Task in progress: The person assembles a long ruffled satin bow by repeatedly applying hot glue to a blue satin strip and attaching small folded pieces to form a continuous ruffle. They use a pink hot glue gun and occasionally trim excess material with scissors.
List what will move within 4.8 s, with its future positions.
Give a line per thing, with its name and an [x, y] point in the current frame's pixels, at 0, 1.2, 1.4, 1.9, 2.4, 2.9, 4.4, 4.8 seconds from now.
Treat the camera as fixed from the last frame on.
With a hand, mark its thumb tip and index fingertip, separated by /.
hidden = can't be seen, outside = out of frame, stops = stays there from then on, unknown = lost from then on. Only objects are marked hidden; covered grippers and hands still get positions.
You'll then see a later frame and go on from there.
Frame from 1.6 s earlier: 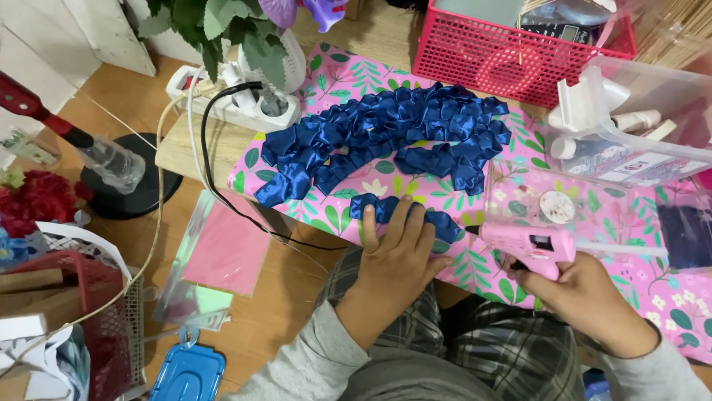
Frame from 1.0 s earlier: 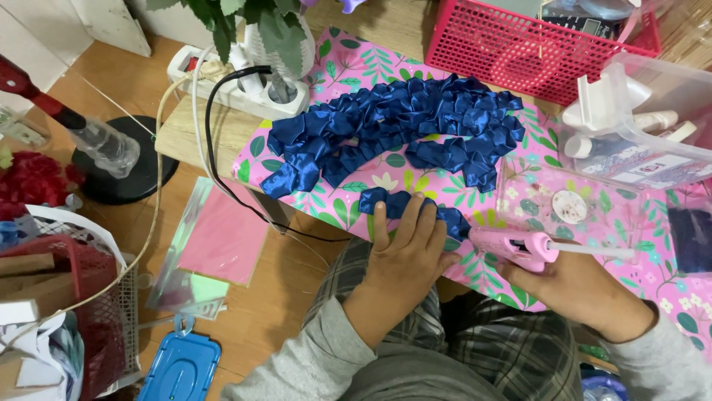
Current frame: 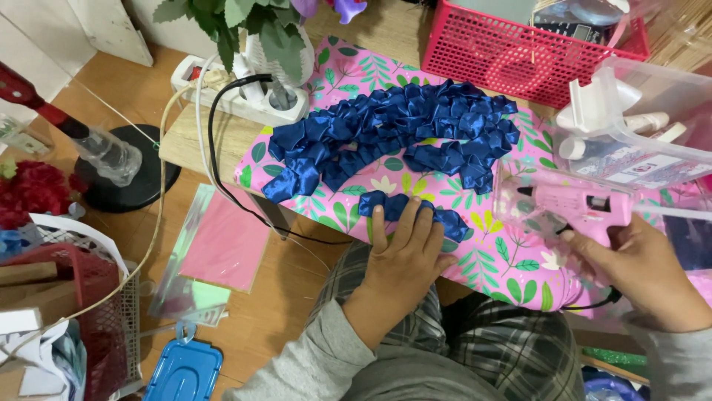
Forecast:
pink hot glue gun: [581, 208] [610, 211] stops
folded blue satin piece: [477, 177] [493, 177] [504, 205] [496, 236] [490, 246] [491, 246] [489, 230] [490, 232]
left hand: [457, 253]/[434, 229] [457, 268]/[437, 232] [455, 269]/[442, 236] [456, 269]/[445, 238] [456, 272]/[450, 246] [457, 273]/[450, 246] [465, 274]/[453, 238] [463, 273]/[450, 239]
right hand: [570, 238]/[581, 226] [508, 171]/[509, 151] [513, 206]/[511, 189] [499, 236]/[486, 231] [490, 241]/[479, 235] [490, 237]/[469, 241] [467, 267]/[467, 237] [468, 263]/[465, 241]

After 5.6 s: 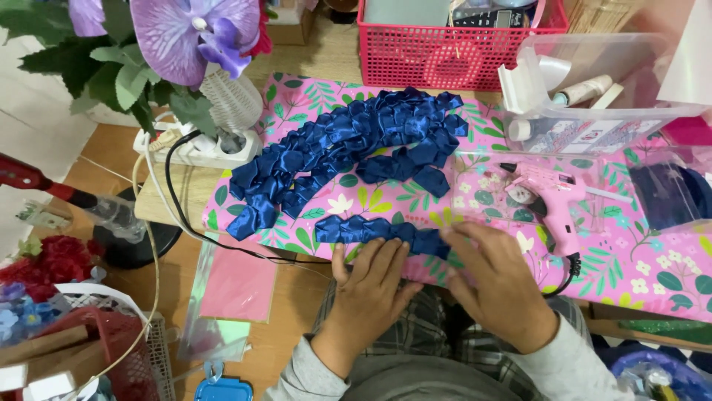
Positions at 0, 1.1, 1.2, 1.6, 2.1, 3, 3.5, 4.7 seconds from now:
pink hot glue gun: [552, 193] [533, 186] [540, 181] [541, 220] [488, 263] [492, 265] [538, 229] [564, 201]
left hand: [423, 284]/[406, 246] [431, 281]/[406, 243] [430, 280]/[407, 243] [432, 281]/[407, 243] [435, 282]/[413, 247] [437, 286]/[415, 249] [437, 288]/[415, 251] [395, 193]/[404, 178]
right hand: [449, 269]/[444, 233] [522, 211]/[546, 223] [527, 213]/[552, 221] [527, 257]/[525, 242] [484, 290]/[501, 302] [486, 296]/[486, 286] [526, 259]/[544, 283] [609, 271]/[619, 283]

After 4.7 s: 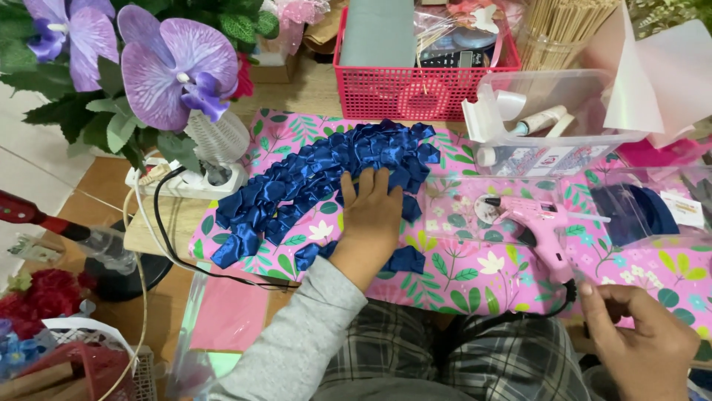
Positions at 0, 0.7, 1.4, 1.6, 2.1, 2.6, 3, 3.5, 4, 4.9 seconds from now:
folded blue satin piece: [409, 208] [443, 250] [443, 265] [482, 269] [564, 276] [640, 283] [450, 269] [425, 261] [429, 261] [433, 256]
left hand: [385, 217]/[394, 203] [437, 261]/[431, 237] [392, 234]/[383, 205] [351, 210]/[342, 192] [311, 169]/[306, 158] [316, 184]/[323, 161] [406, 279]/[407, 258] [409, 292]/[406, 265] [419, 295]/[417, 266] [438, 304]/[412, 261]
right hand: [587, 286]/[597, 297] [476, 305]/[490, 298] [454, 268]/[452, 264] [487, 271]/[491, 269] [664, 281]/[662, 298] [649, 292]/[660, 295] [462, 283]/[456, 269] [438, 272]/[425, 263] [436, 272]/[425, 268] [433, 300]/[442, 268]

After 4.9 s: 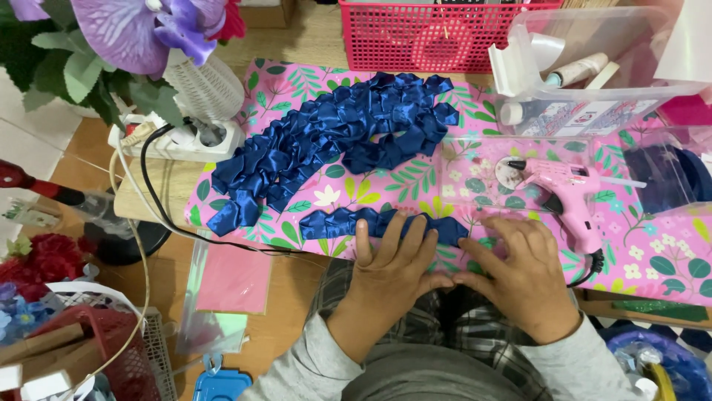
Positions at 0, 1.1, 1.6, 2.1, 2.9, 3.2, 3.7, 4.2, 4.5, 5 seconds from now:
pink hot glue gun: [567, 187] [528, 241] [516, 242] [520, 245] [563, 177] [570, 182] [576, 179] stops
folded blue satin piece: [358, 157] [358, 157] [358, 157] [358, 157] [358, 157] [364, 157] [377, 158] [395, 158] [500, 250] [519, 237]
left hand: [460, 280]/[432, 234] [449, 267]/[419, 230] [447, 272]/[419, 236] [450, 273]/[418, 239] [443, 284]/[420, 223] [352, 176]/[355, 175] [364, 165]/[367, 167] [397, 165]/[399, 157] [481, 261]/[490, 254] [463, 260]/[464, 235]
right hand: [452, 275]/[464, 241] [507, 270]/[500, 259] [501, 270]/[494, 247] [503, 269]/[499, 246] [564, 202]/[590, 203] [586, 194]/[604, 207] [622, 229]/[627, 236] [589, 247]/[601, 228] [512, 279]/[533, 227] [520, 246]/[531, 236]

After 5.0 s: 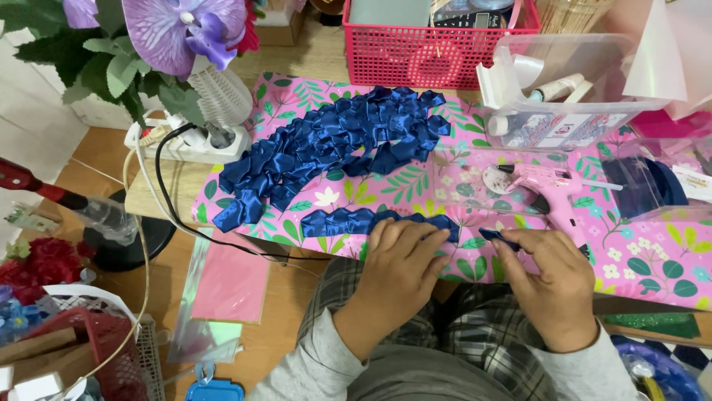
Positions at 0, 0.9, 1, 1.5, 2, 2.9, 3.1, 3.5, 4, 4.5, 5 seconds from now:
folded blue satin piece: [497, 237] [459, 232] [460, 235] [512, 255] [495, 274] [480, 236] [475, 234] [470, 229] [467, 227] [466, 221] [466, 221]
left hand: [446, 255]/[448, 233] [437, 259]/[437, 241] [438, 261]/[438, 241] [442, 262]/[443, 242] [475, 280]/[470, 277] [458, 264]/[447, 232] [458, 263]/[446, 236] [456, 260]/[446, 231] [458, 261]/[450, 231] [462, 253]/[449, 229] [464, 251]/[448, 229]
right hand: [498, 244]/[507, 235] [461, 250]/[457, 240] [473, 249]/[467, 240] [519, 278]/[513, 272] [496, 295]/[499, 291] [481, 231]/[477, 219] [476, 229]/[479, 214] [465, 227]/[474, 215] [461, 225]/[472, 213] [472, 250]/[476, 231] [461, 268]/[477, 233]

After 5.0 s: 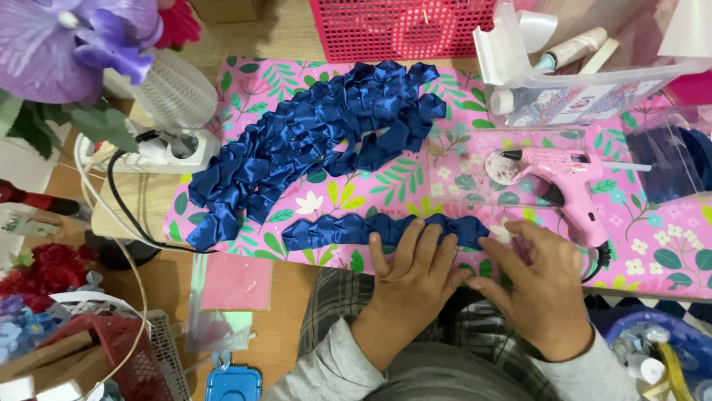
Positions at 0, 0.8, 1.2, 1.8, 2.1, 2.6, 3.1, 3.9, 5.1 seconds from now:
pink hot glue gun: [566, 175] [588, 155] [594, 225] [546, 248] [551, 247] [581, 167] [576, 158] stops
folded blue satin piece: [372, 153] [372, 153] [372, 153] [372, 153] [372, 153] [372, 153] [372, 153] [388, 147] [505, 224]
left hand: [471, 268]/[451, 240] [473, 266]/[446, 234] [472, 266]/[449, 235] [474, 270]/[454, 238] [473, 268]/[454, 239] [475, 280]/[454, 241] [353, 181]/[360, 177] [378, 166]/[377, 156] [476, 253]/[478, 228]
right hand: [469, 282]/[485, 240] [570, 198]/[603, 181] [559, 259]/[564, 275] [537, 279]/[562, 291] [536, 276]/[583, 298] [586, 202]/[606, 185] [610, 191]/[626, 183] [604, 241]/[614, 230] [509, 236]/[506, 227]

